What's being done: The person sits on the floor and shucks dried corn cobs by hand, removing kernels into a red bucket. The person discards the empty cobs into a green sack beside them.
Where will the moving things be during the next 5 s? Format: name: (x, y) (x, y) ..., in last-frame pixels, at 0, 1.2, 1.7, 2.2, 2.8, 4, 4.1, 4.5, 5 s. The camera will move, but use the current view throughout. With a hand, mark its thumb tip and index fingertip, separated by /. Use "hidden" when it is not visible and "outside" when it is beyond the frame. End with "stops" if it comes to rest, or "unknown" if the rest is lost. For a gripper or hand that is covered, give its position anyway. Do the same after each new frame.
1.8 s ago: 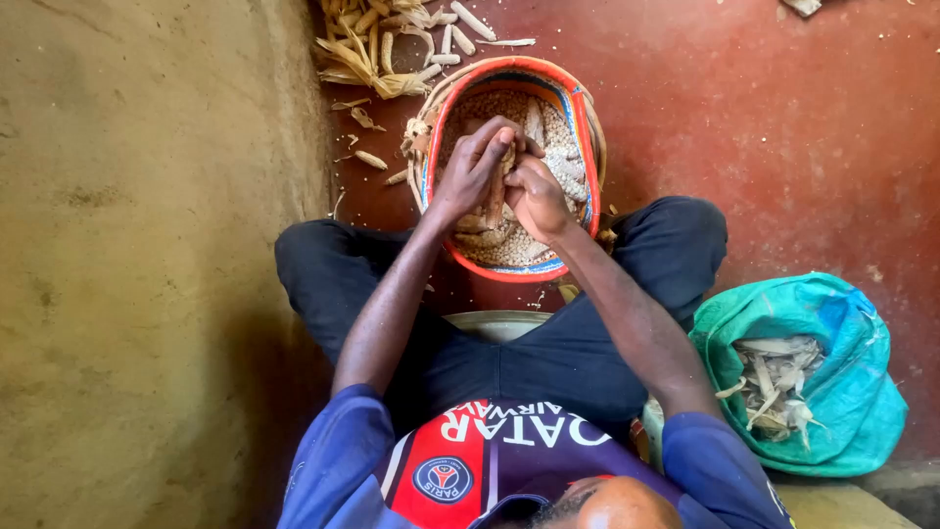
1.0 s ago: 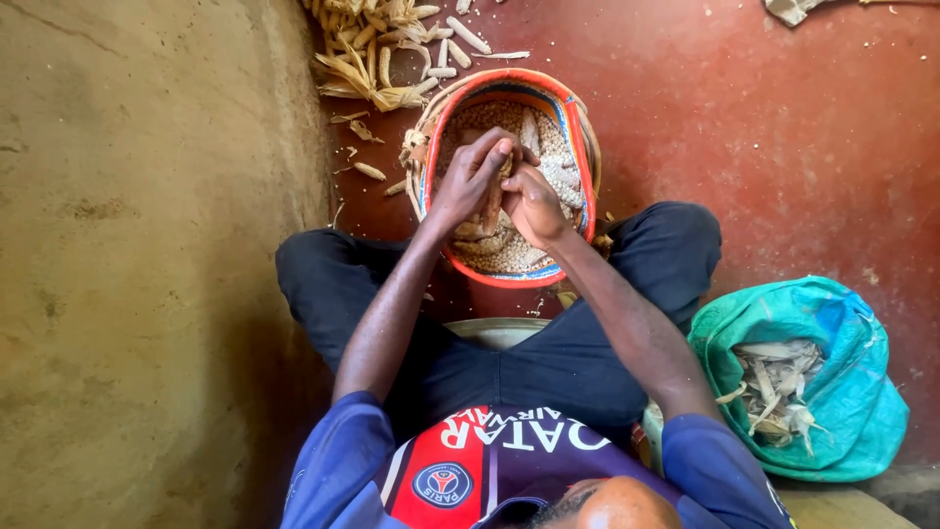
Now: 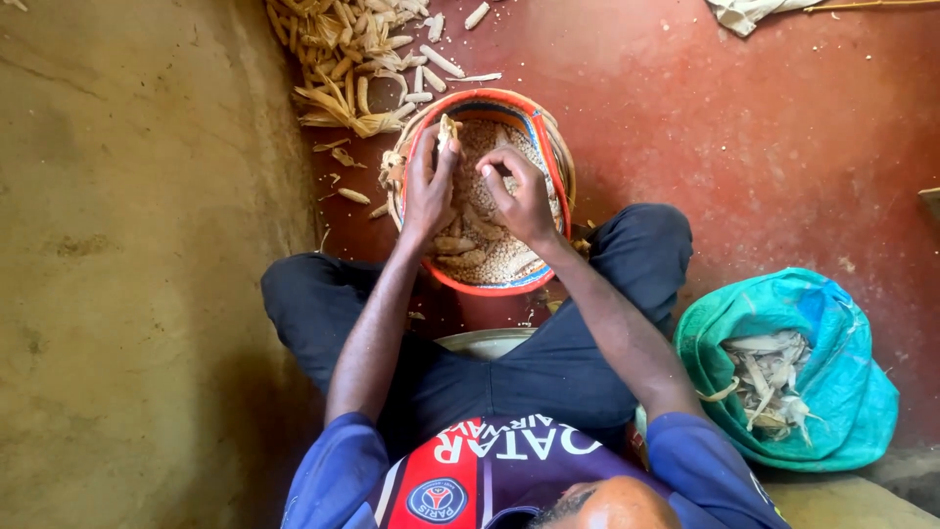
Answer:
partly shelled dried corn cob: (448, 143) (454, 151) (449, 148) (465, 152) (459, 152) (468, 179) (476, 186) stops
left hand: (453, 144)/(457, 126) (470, 162)/(472, 133) (462, 153)/(458, 127) (463, 168)/(467, 120) (463, 159)/(464, 139) (462, 167)/(470, 121) (466, 165)/(476, 128) (467, 162)/(484, 146) (460, 155)/(481, 154)
right hand: (490, 163)/(477, 164) (486, 166)/(476, 168) (558, 132)/(549, 120) outside/(852, 499) (923, 382)/(934, 374) (472, 168)/(455, 145) (475, 169)/(456, 152) (465, 175)/(461, 173) (464, 181)/(457, 155)

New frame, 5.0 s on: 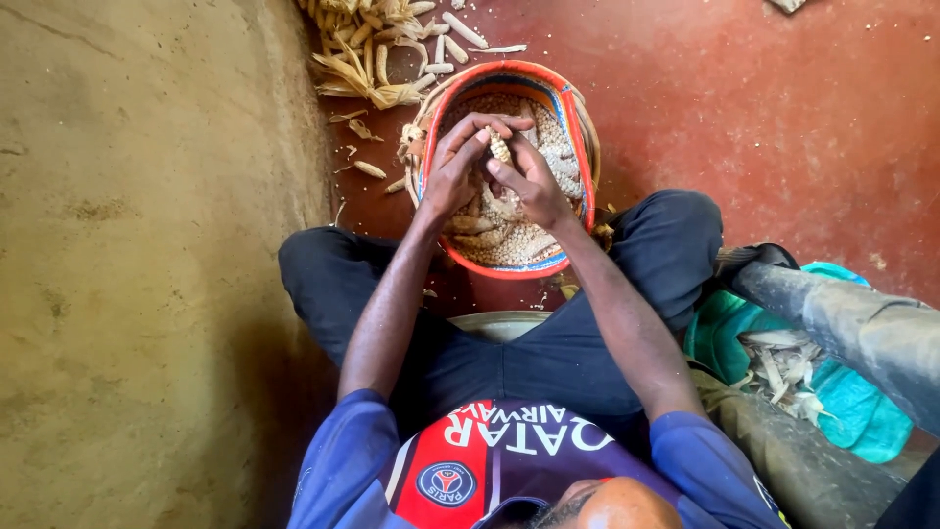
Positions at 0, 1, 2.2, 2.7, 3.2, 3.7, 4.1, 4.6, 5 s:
partly shelled dried corn cob: (502, 157) (505, 156) (510, 152) (515, 151) (488, 150) (483, 138) (483, 134) (477, 142) (478, 144)
left hand: (487, 130)/(510, 130) (498, 134)/(518, 135) (506, 139)/(520, 134) (508, 136)/(524, 134) (480, 120)/(498, 116) (484, 122)/(500, 104) (482, 128)/(499, 107) (475, 145)/(493, 129) (476, 151)/(496, 134)
right hand: (490, 158)/(483, 131) (503, 172)/(493, 135) (509, 171)/(491, 134) (505, 154)/(491, 141) (471, 172)/(474, 133) (479, 177)/(478, 132) (480, 180)/(472, 156) (485, 184)/(481, 160) (492, 184)/(482, 161)

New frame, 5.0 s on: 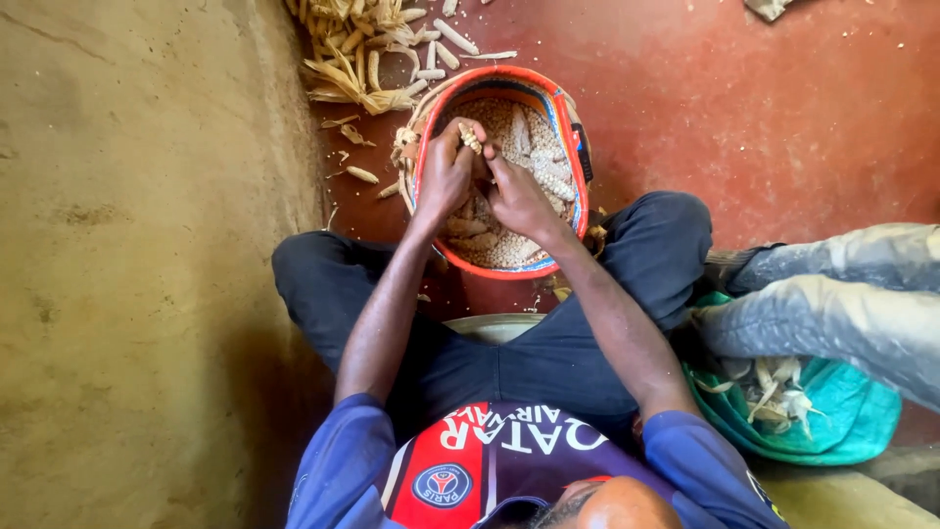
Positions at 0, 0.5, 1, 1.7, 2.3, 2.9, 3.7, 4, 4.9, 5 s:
partly shelled dried corn cob: (473, 147) (484, 143) (479, 147) (484, 178) (478, 193) (482, 196) (482, 193) (484, 193) (472, 184) (472, 182)
left hand: (471, 154)/(490, 137) (482, 145)/(505, 122) (476, 161)/(500, 136) (465, 120)/(479, 124) (483, 136)/(494, 144) (476, 135)/(492, 146) (474, 134)/(490, 145) (473, 132)/(491, 144) (485, 131)/(485, 140) (484, 131)/(486, 140)
right hand: (487, 187)/(476, 164) (491, 178)/(490, 164) (493, 183)/(489, 175) (472, 169)/(468, 192) (484, 170)/(478, 190) (487, 166)/(461, 176) (483, 176)/(476, 176) (490, 170)/(475, 181) (474, 176)/(471, 188) (466, 182)/(467, 184)

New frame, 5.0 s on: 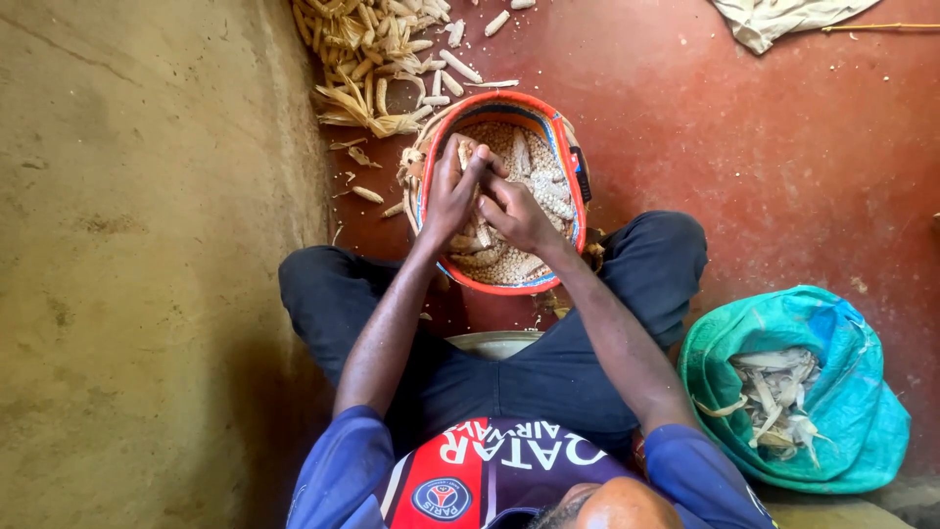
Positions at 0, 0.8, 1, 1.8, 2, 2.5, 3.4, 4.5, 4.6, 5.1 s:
left hand: (486, 150)/(488, 159) (479, 145)/(479, 153) (483, 149)/(482, 156) (456, 138)/(466, 139) (460, 139)/(467, 144) (455, 136)/(466, 136) (439, 133)/(457, 152) (437, 135)/(460, 154) (435, 135)/(457, 155) (454, 140)/(475, 158)
right hand: (469, 197)/(469, 200) (473, 204)/(476, 205) (482, 202)/(482, 208) (467, 206)/(472, 209) (469, 211)/(473, 212) (471, 206)/(465, 205) (463, 216)/(469, 220) (464, 205)/(468, 213) (464, 205)/(467, 215) (474, 197)/(468, 211)

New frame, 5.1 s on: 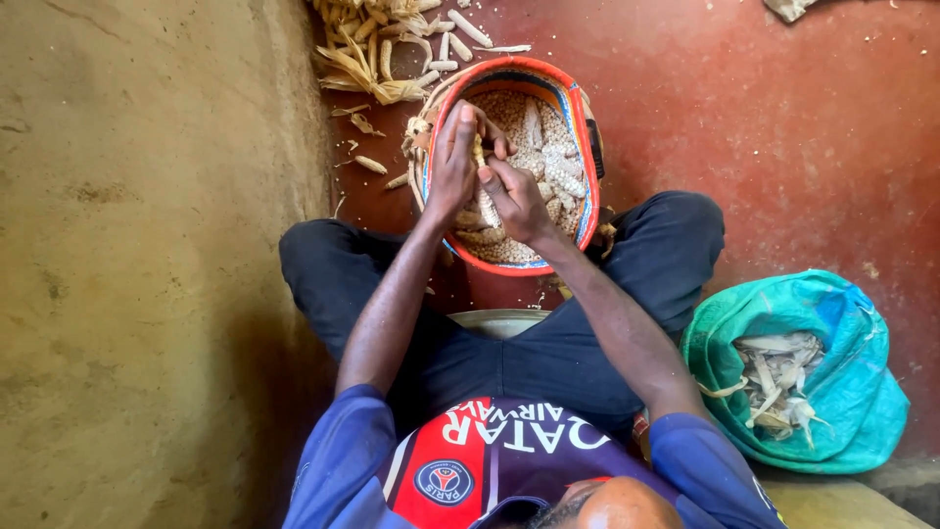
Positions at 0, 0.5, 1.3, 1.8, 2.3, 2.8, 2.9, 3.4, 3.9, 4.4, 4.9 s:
partly shelled dried corn cob: (482, 178) (483, 178) (499, 189) (501, 178) (499, 152) (503, 157) (503, 158) (509, 161) (508, 161) (506, 179) (505, 171)
left hand: (466, 111)/(487, 131) (465, 109)/(485, 131) (480, 119)/(497, 136) (471, 104)/(490, 126) (486, 109)/(517, 112) (508, 120)/(521, 137) (508, 122)/(518, 139) (508, 123)/(516, 141) (516, 127)/(522, 135) (503, 130)/(517, 137) (517, 134)/(525, 142)
right hand: (485, 173)/(478, 187) (487, 168)/(482, 190) (501, 147)/(478, 144) (507, 149)/(480, 146) (497, 157)/(481, 156) (498, 151)/(484, 142) (498, 153)/(484, 146) (510, 155)/(491, 158) (507, 153)/(504, 182) (504, 152)/(490, 170) (509, 151)/(500, 177)

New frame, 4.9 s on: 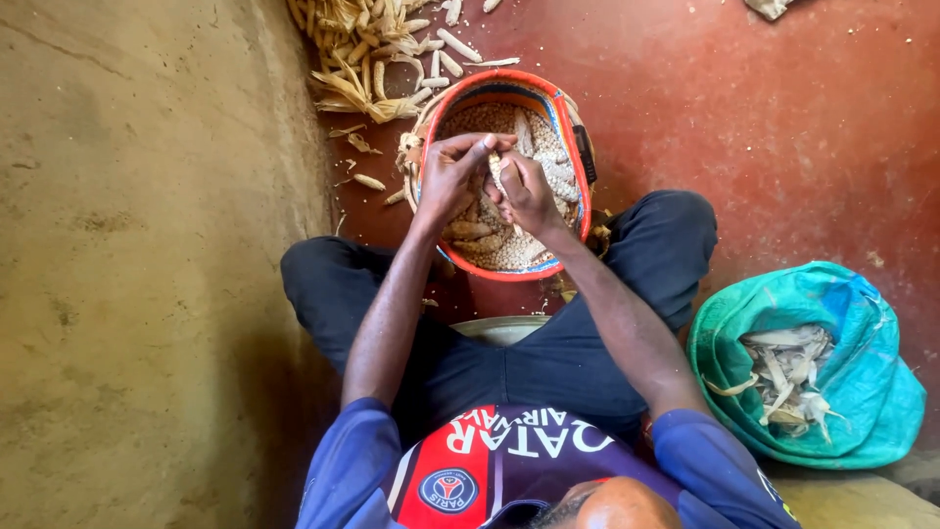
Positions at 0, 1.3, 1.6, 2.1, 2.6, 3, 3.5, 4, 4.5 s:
left hand: (506, 139)/(515, 146) (505, 159)/(516, 137) (499, 156)/(518, 130) (487, 164)/(512, 119) (496, 160)/(519, 118) (489, 166)/(519, 115) (498, 144)/(513, 138) (499, 147)/(506, 144) (497, 149)/(504, 147)
right hand: (501, 157)/(494, 183) (511, 147)/(501, 172) (504, 146)/(496, 170) (502, 147)/(493, 162) (510, 146)/(497, 158) (510, 139)/(492, 150) (510, 149)/(484, 150) (515, 149)/(490, 162) (514, 149)/(491, 154)

